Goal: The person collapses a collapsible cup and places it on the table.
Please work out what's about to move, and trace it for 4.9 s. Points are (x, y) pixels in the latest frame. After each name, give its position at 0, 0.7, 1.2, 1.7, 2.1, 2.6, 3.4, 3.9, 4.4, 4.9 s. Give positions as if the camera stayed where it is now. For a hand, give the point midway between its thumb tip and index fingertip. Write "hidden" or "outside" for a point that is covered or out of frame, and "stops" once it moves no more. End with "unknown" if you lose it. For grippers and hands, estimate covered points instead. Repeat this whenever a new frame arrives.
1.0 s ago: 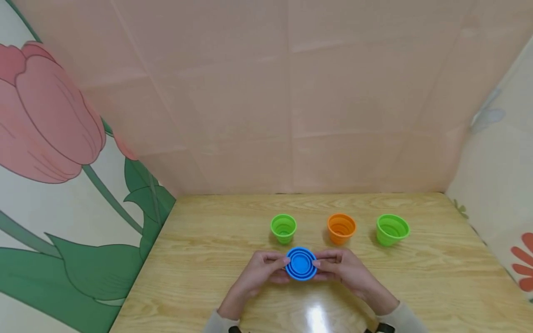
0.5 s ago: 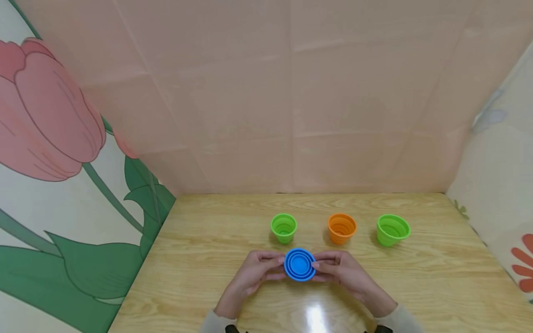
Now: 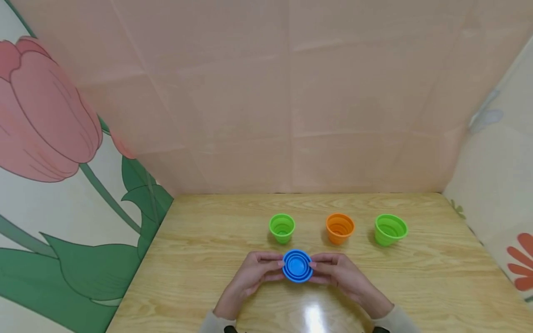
blue collapsible cup: (297, 266) (290, 269) (275, 267) (258, 261) (246, 255) (235, 242) (226, 235) stops
left hand: (295, 262) (288, 264) (274, 260) (257, 254) (246, 247) (235, 237) (227, 230) stops
right hand: (318, 265) (310, 266) (295, 264) unknown

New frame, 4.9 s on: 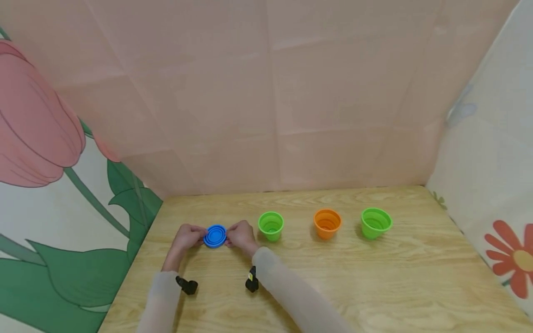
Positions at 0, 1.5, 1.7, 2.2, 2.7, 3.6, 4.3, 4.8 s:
green collapsible cup: (271, 226) (271, 226) (271, 226) (270, 226) (270, 226) (271, 229) (274, 240) (281, 249)
left hand: (216, 232) (244, 217) (253, 220) (269, 227) (277, 228) (277, 229) (281, 241) (288, 248)
right hand: (236, 234) (272, 214) (282, 216) (288, 226) (286, 228) (284, 230) (289, 242) (296, 251)

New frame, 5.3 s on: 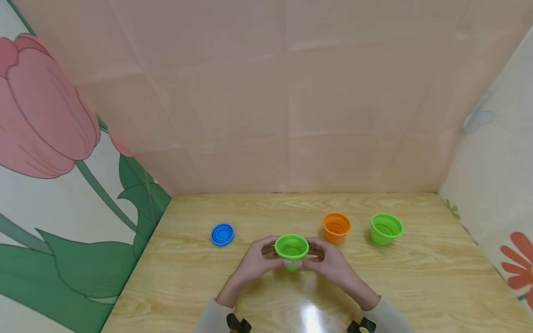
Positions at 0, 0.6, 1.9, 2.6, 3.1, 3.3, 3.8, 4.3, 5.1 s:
green collapsible cup: (291, 252) (289, 255) (294, 262) (291, 262) (292, 260) (293, 259) (295, 256) (295, 251) (298, 257)

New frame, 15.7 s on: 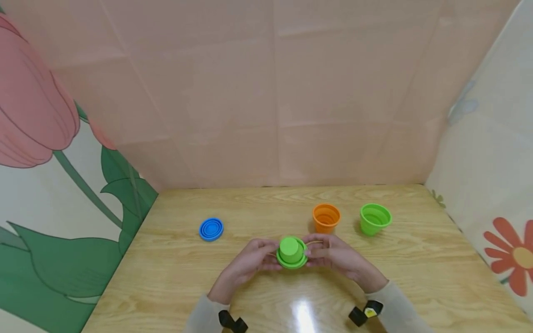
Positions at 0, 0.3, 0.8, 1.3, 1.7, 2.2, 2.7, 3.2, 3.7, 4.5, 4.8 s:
green collapsible cup: (291, 253) (294, 254) (295, 258) (296, 263) (297, 267) (298, 262) (295, 262) (288, 255) (288, 253) (295, 252) (296, 252)
left hand: (293, 248) (294, 249) (298, 252) (299, 256) (302, 257) (300, 255) (298, 256) (289, 249) (289, 246) (296, 247) (298, 249)
right hand: (313, 249) (313, 246) (309, 249) (311, 256) (312, 262) (314, 258) (312, 257) (307, 252) (308, 250) (312, 249) (312, 249)

